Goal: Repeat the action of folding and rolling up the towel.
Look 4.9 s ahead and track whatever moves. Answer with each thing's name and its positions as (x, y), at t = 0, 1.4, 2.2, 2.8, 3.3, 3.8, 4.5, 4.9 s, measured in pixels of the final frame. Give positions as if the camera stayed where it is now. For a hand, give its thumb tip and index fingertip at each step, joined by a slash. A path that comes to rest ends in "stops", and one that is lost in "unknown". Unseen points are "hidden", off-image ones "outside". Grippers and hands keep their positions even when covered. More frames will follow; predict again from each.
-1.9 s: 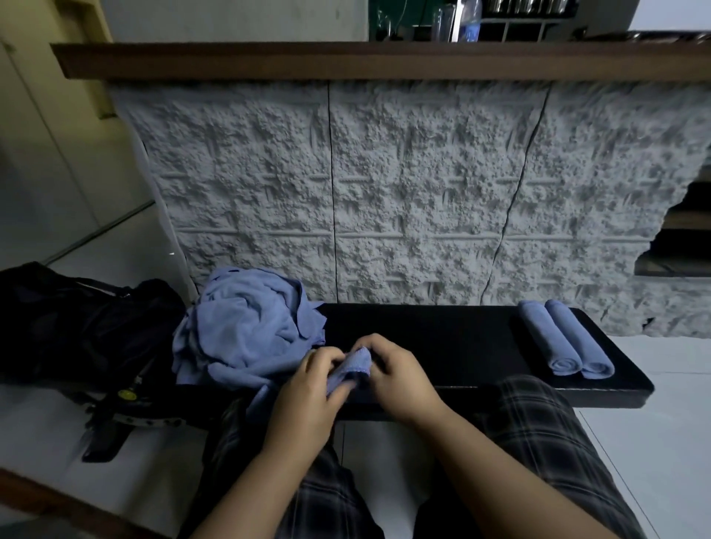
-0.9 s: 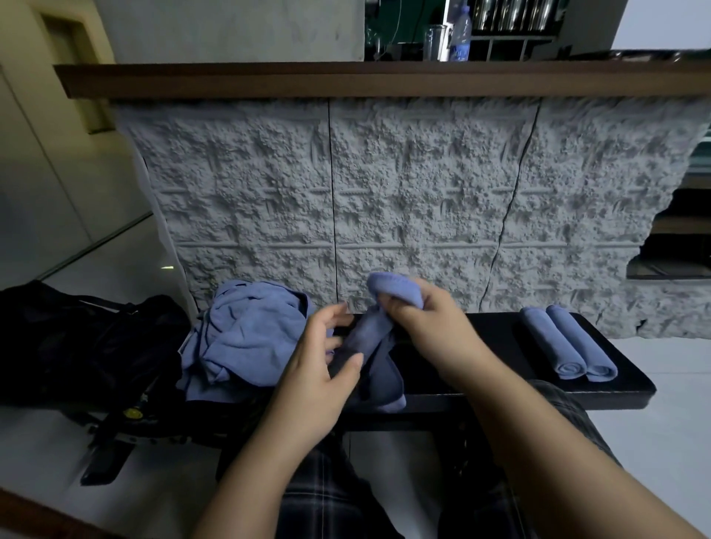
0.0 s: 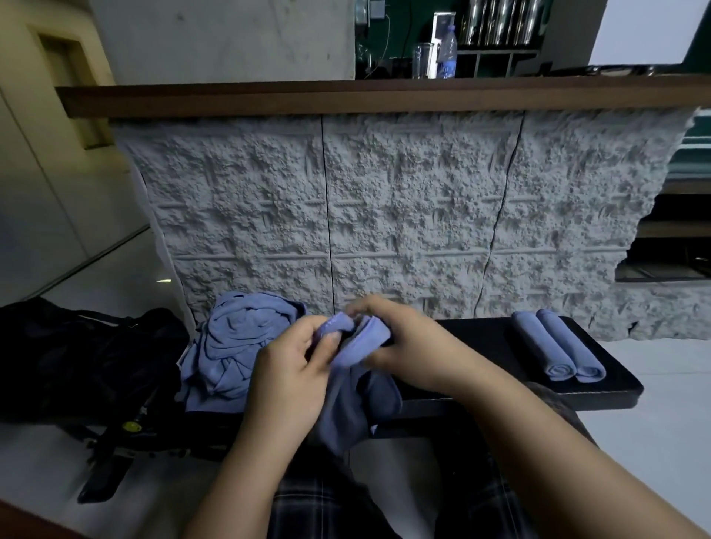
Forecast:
blue towel: (353, 383) (374, 375) (405, 378) (383, 419) (385, 429) (387, 411) (442, 260) (441, 220)
left hand: (340, 331)/(346, 327) (332, 335)/(339, 321) (382, 377)/(406, 348) (376, 342)/(365, 348) (376, 349)/(383, 351) (389, 301)/(373, 298) (428, 104)/(385, 105) (319, 77)/(255, 99)
right hand: (348, 352)/(339, 316) (394, 293)/(391, 319) (405, 267)/(404, 294) (377, 339)/(371, 345) (373, 363)/(340, 362) (380, 328)/(346, 334) (507, 15)/(494, 46) outside/(608, 27)

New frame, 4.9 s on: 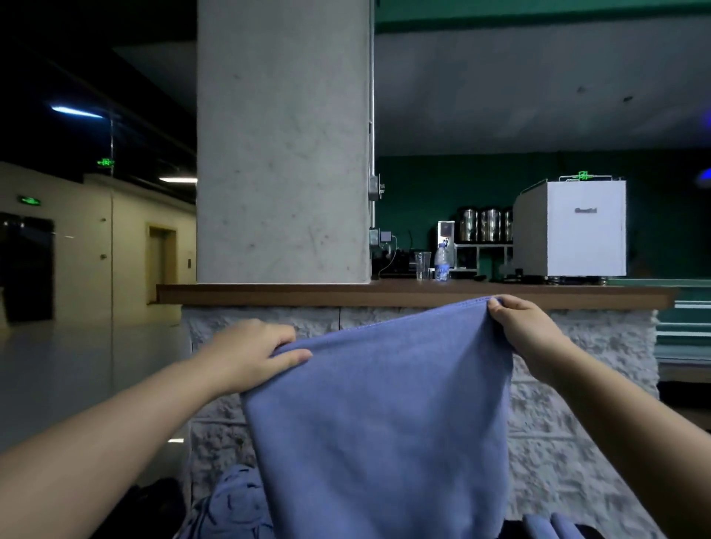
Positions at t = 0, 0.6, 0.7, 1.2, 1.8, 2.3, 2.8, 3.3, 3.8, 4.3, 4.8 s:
blue towel: (383, 428) (365, 415) (363, 412) (363, 432) (373, 437) (330, 425) (421, 400) (367, 417) (368, 528) outside outside
left hand: (311, 351)/(280, 352) (279, 304)/(269, 303) (276, 302)/(267, 302) (270, 314)/(257, 333) (365, 336)/(367, 320) (357, 310)/(346, 316) (361, 346)/(334, 341) (341, 316)/(351, 305) (341, 448)/(332, 443) (344, 487)/(342, 492) (358, 508)/(355, 472)
right hand: (485, 298)/(475, 316) (470, 292)/(461, 307) (470, 289)/(461, 305) (466, 315)/(457, 338) (370, 305)/(359, 321) (355, 305)/(336, 323) (419, 275)/(405, 286) (426, 307)/(431, 322) (413, 431)/(416, 443) (415, 492)/(409, 497) (403, 495)/(407, 468)

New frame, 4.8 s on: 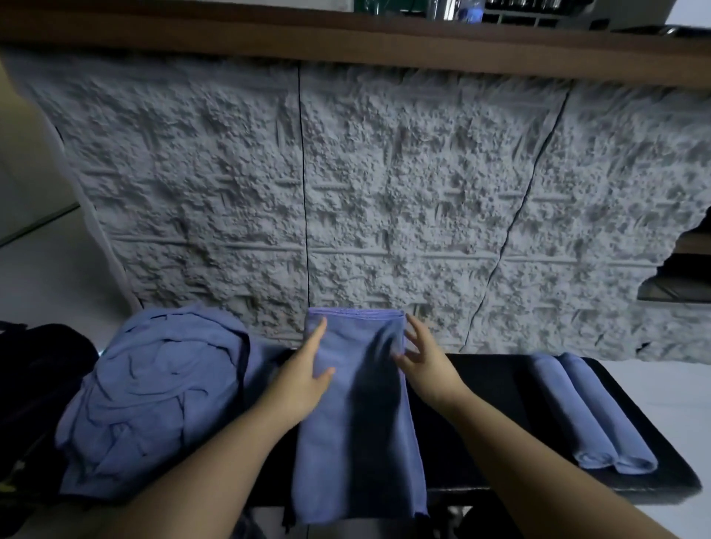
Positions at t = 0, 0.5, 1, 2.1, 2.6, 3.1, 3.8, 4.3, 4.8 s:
left hand: (330, 368)/(326, 322) (351, 536)/(350, 439) outside/(329, 476) (323, 509)/(323, 502) (308, 455)/(309, 458) (297, 502)/(317, 485) (303, 478)/(314, 468) (309, 480)/(298, 470) (326, 502)/(324, 470)
right hand: (395, 353)/(401, 317) (365, 499)/(368, 436) (399, 460)/(402, 450) outside/(377, 493) (398, 456)/(396, 461) (401, 480)/(390, 475) (391, 462)/(384, 455) (394, 443)/(397, 445) (392, 474)/(382, 463)

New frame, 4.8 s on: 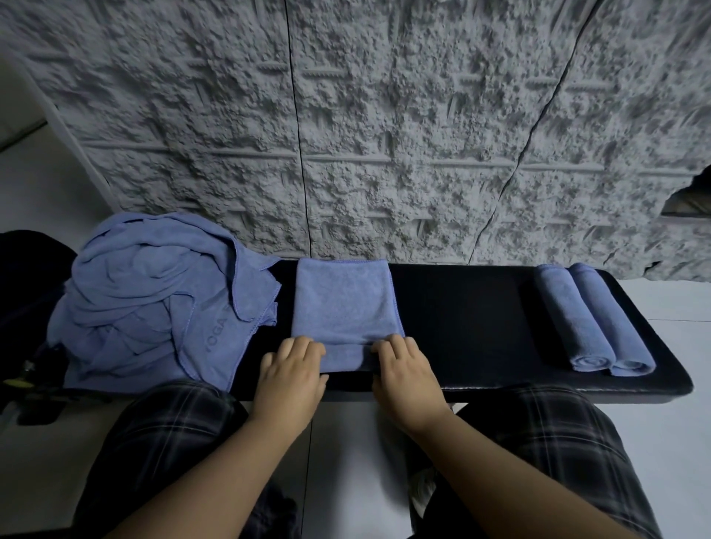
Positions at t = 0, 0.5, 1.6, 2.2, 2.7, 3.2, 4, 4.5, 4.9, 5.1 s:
blue towel: (347, 320) (345, 322) (348, 326) (347, 334) (351, 333) (351, 333) (354, 359) (359, 352) (363, 351) (364, 357)
left hand: (321, 397)/(318, 369) (312, 356)/(317, 346) (332, 396)/(331, 356) (319, 350)/(325, 335) (311, 372)/(335, 356) (334, 384)/(335, 347) (325, 354)/(341, 347) (337, 388)/(351, 353) (342, 351)/(354, 322) (335, 378)/(351, 339)
right hand: (385, 374)/(375, 364) (385, 356)/(376, 344) (382, 377)/(377, 355) (383, 345)/(378, 342) (389, 346)/(382, 347) (376, 366)/(379, 341) (385, 348)/(379, 346) (389, 335)/(393, 333) (375, 355)/(377, 323) (376, 357)/(376, 330)

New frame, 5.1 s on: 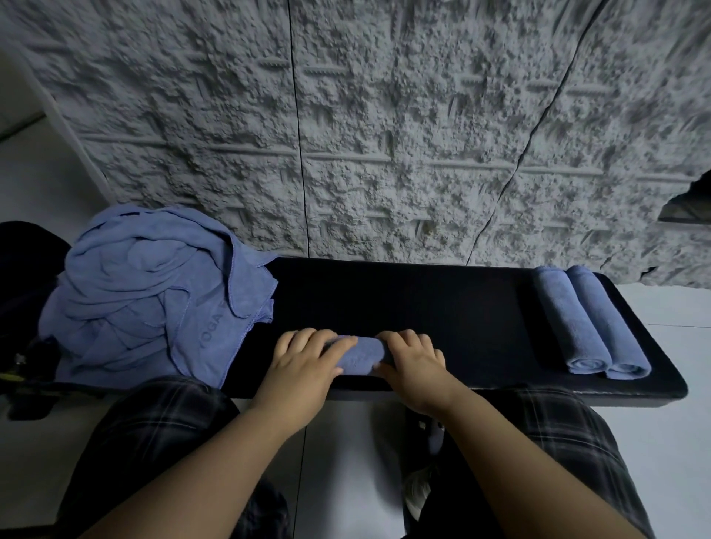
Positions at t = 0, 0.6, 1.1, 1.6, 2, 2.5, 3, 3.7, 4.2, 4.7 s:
blue towel: (360, 355) (354, 339) (352, 325) (396, 293) (459, 292) (507, 291) (535, 289) (549, 222) stops
blue towel: hidden hidden hidden hidden hidden hidden hidden (174, 248) (163, 244) (239, 186)
left hand: (331, 376)/(347, 337) (342, 374)/(348, 324) (337, 356)/(353, 314) (373, 357)/(369, 329) (425, 358)/(439, 329) (410, 341)/(418, 312) (403, 332)/(406, 306) (219, 252)/(225, 230) (225, 248)/(219, 226) (265, 140)/(253, 149)
right hand: (372, 355)/(373, 329) (357, 369)/(369, 333) (356, 340)/(360, 304) (381, 312)/(386, 301) (447, 326)/(461, 300) (517, 317)/(512, 289) (548, 314)/(543, 291) (402, 186)/(395, 183) (347, 188)/(335, 188) (279, 179)/(291, 150)

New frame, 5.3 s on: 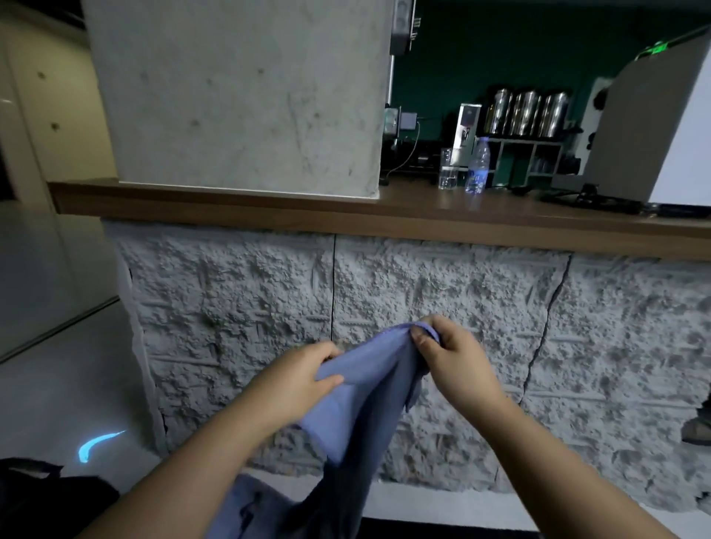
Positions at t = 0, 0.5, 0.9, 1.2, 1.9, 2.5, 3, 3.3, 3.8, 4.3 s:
blue towel: (361, 411) (393, 427) (426, 423) (430, 405) (413, 390) (446, 358) (439, 333) (433, 329) (417, 345) (436, 366)
left hand: (343, 373)/(332, 372) (385, 325)/(402, 327) (448, 336)/(430, 314) (409, 380)/(411, 374) (394, 270)/(396, 295) (459, 267)/(453, 263) (410, 292)/(414, 285) (387, 305)/(383, 312) (373, 238)/(384, 253) (463, 282)/(456, 222)
right hand: (414, 329)/(414, 346) (396, 377)/(396, 343) (441, 326)/(436, 332) (475, 308)/(456, 317) (453, 322)/(450, 342) (449, 267)/(443, 273) (455, 247)/(452, 265) (481, 233)/(479, 248) (461, 276)/(488, 292) (424, 289)/(430, 317)

